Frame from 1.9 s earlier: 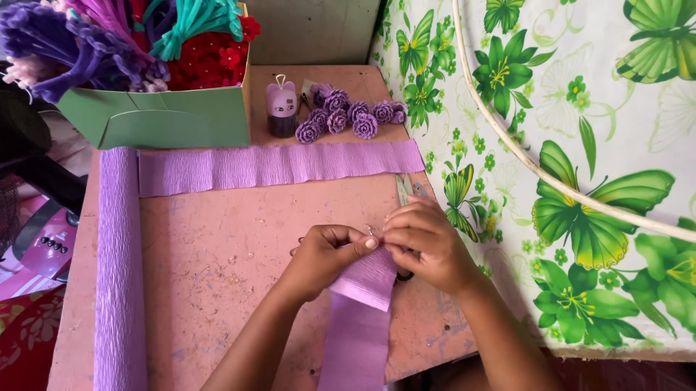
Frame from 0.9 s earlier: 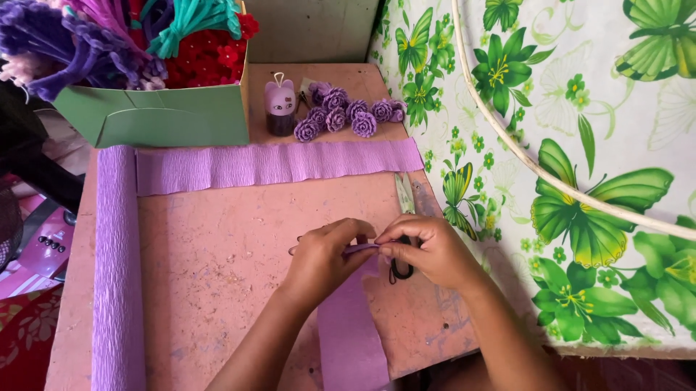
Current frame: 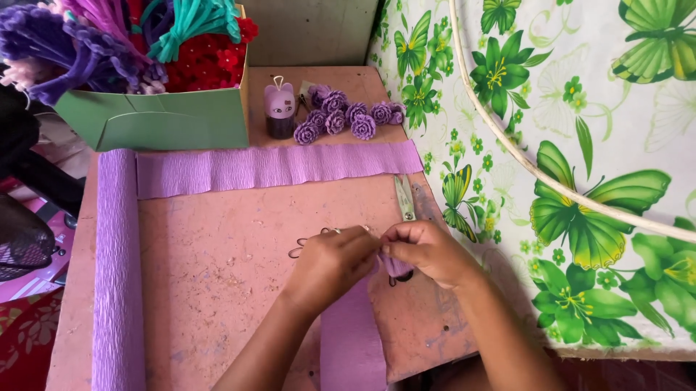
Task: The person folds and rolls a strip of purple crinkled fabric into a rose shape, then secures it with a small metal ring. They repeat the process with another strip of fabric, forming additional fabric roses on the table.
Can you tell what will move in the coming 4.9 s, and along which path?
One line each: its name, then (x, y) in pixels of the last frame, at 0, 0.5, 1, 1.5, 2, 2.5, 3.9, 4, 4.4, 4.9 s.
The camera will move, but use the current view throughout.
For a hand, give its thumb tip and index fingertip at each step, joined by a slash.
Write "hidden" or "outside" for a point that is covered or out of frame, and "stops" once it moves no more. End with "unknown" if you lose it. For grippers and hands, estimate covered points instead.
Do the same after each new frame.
right hand: (378, 250)/(380, 253) (386, 256)/(387, 257) (379, 246)/(380, 246) (390, 247)/(384, 223) (387, 246)/(386, 245) (381, 247)/(385, 246) (381, 242)/(383, 243) (381, 246)/(385, 247) (382, 260)/(381, 246) (383, 241)/(381, 241)

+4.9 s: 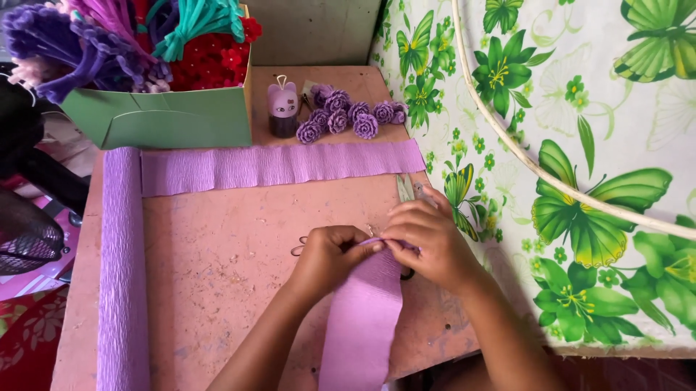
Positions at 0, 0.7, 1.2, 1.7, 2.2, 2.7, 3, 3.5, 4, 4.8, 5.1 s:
purple crepe strip with twisted edge: (365, 295) (357, 308) (356, 301) (358, 299) (351, 306) (365, 295) (352, 294) (348, 308) (349, 302) stops
left hand: (382, 251)/(374, 249) (385, 250)/(381, 259) (378, 251)/(380, 238) (372, 244)/(374, 243) (375, 246)/(374, 255) (388, 254)/(383, 252) (374, 235)/(375, 244) (379, 244)/(374, 256) (376, 249)/(375, 236) (369, 245)/(372, 248) (377, 251)/(380, 247)
right hand: (385, 241)/(384, 241) (391, 253)/(392, 257) (384, 254)/(388, 249) (384, 242)/(383, 244) (389, 253)/(383, 251) (390, 250)/(388, 245) (384, 241)/(383, 242) (392, 252)/(386, 250) (381, 253)/(378, 247) (378, 250)/(384, 246) (379, 259)/(377, 242)

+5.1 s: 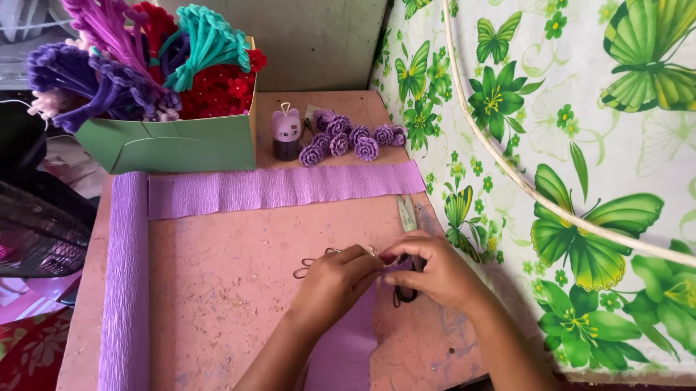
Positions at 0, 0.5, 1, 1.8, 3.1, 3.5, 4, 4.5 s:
purple crepe strip with twisted edge: (352, 324) (362, 316) (347, 328) (361, 313) (363, 315) (362, 311) (348, 322) (349, 324)
left hand: (379, 272)/(382, 267) (385, 272)/(382, 276) (363, 267)/(372, 276) (385, 272)/(376, 273) (383, 274)/(383, 253) (380, 262)/(378, 264) (375, 271)/(376, 272) (380, 271)/(376, 263)
right hand: (381, 280)/(380, 262) (386, 273)/(384, 264) (382, 273)/(388, 270) (391, 271)/(386, 261) (383, 264)/(387, 263) (384, 259)/(381, 258) (384, 269)/(390, 269) (387, 281)/(383, 268)

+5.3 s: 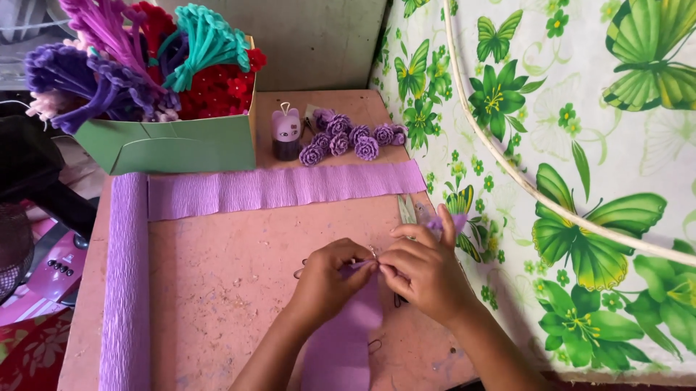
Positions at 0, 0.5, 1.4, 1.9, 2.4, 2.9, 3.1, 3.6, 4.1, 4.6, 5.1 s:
purple crepe strip with twisted edge: (352, 313) (344, 296) (283, 244) (225, 245) (270, 245) (277, 245) (283, 244) (291, 243) (334, 262) (348, 285) (374, 290)
small black elastic ring: (374, 345) (374, 345) (366, 311) (363, 294) (357, 273) (351, 253) (319, 242) (319, 242) hidden hidden hidden
small black elastic ring: (397, 301) (397, 301) hidden hidden (398, 296) (358, 254) (346, 249) hidden hidden hidden hidden
left hand: (374, 268)/(378, 265) (358, 250)/(357, 248) (273, 217)/(280, 216) (237, 218)/(245, 217) (262, 227)/(272, 228) (269, 232)/(275, 232) (276, 230)/(282, 227) (282, 230)/(291, 221) (323, 246)/(328, 239) (360, 259)/(363, 247) (383, 262)/(378, 262)
right hand: (381, 267)/(382, 265) (392, 263)/(394, 236) (408, 318)/(401, 314) (375, 301)/(375, 310) (382, 296)/(390, 283) (352, 264)/(354, 255) (348, 253)/(342, 248) (337, 287)/(322, 283) (381, 241)/(368, 231) (373, 263)/(371, 245) (391, 255)/(394, 257)

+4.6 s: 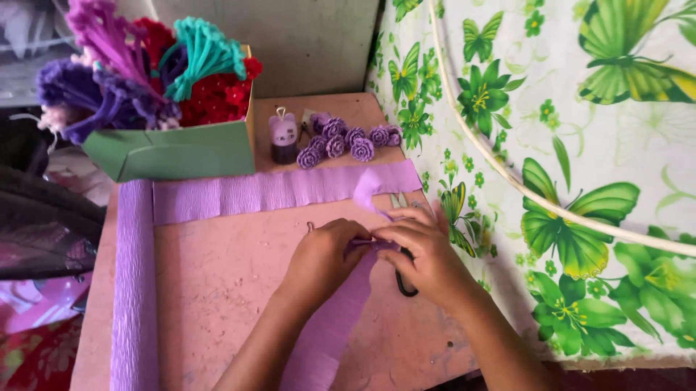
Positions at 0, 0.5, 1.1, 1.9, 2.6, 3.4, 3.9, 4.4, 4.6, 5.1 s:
purple crepe strip with twisted edge: (353, 277) (379, 281) (371, 283) (369, 278) (372, 288) (390, 272) (378, 273) (403, 278) (403, 275) (384, 274)
left hand: (364, 251)/(367, 240) (387, 254)/(382, 254) (383, 249)/(390, 254) (382, 253)/(377, 246) (389, 257)/(386, 251) (391, 259)/(387, 248) (380, 250)/(387, 253) (390, 254)/(388, 264) (389, 255)/(392, 245) (392, 260)/(383, 249)
right hand: (377, 254)/(374, 237) (394, 247)/(397, 248) (395, 260)/(399, 255) (390, 252)/(392, 253) (391, 248)/(391, 249) (392, 268)/(389, 260) (391, 252)/(399, 251) (400, 258)/(399, 266) (390, 267)/(386, 244) (395, 261)/(393, 253)

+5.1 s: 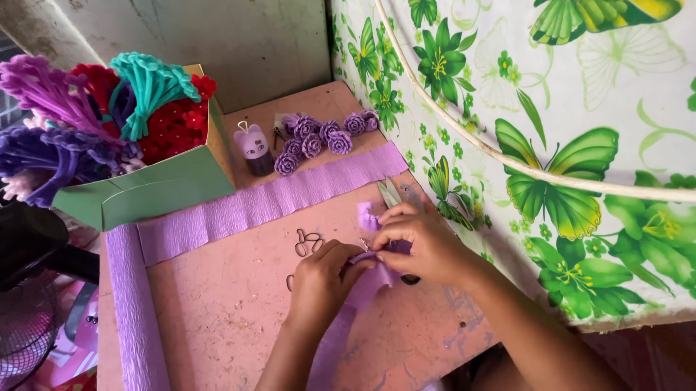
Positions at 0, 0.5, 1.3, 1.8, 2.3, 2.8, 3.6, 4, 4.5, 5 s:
purple crepe strip with twisted edge: (370, 277) (361, 282) (387, 275) (367, 282) (398, 284) (382, 277) (364, 283) (398, 283) (378, 264) (375, 271)
left hand: (375, 262)/(364, 252) (356, 250)/(364, 253) (374, 260)/(371, 252) (369, 259)/(373, 258) (369, 269)/(374, 272) (374, 264)/(367, 250) (359, 255)/(366, 256) (373, 269)/(372, 270) (370, 260)/(365, 254) (373, 261)/(363, 249)
right hand: (380, 261)/(376, 253) (367, 254)/(369, 247) (381, 268)/(376, 250) (371, 261)/(370, 249) (390, 268)/(387, 264) (385, 269)/(381, 259) (368, 257)/(373, 257) (381, 269)/(377, 267) (378, 267)/(370, 248) (383, 266)/(376, 257)

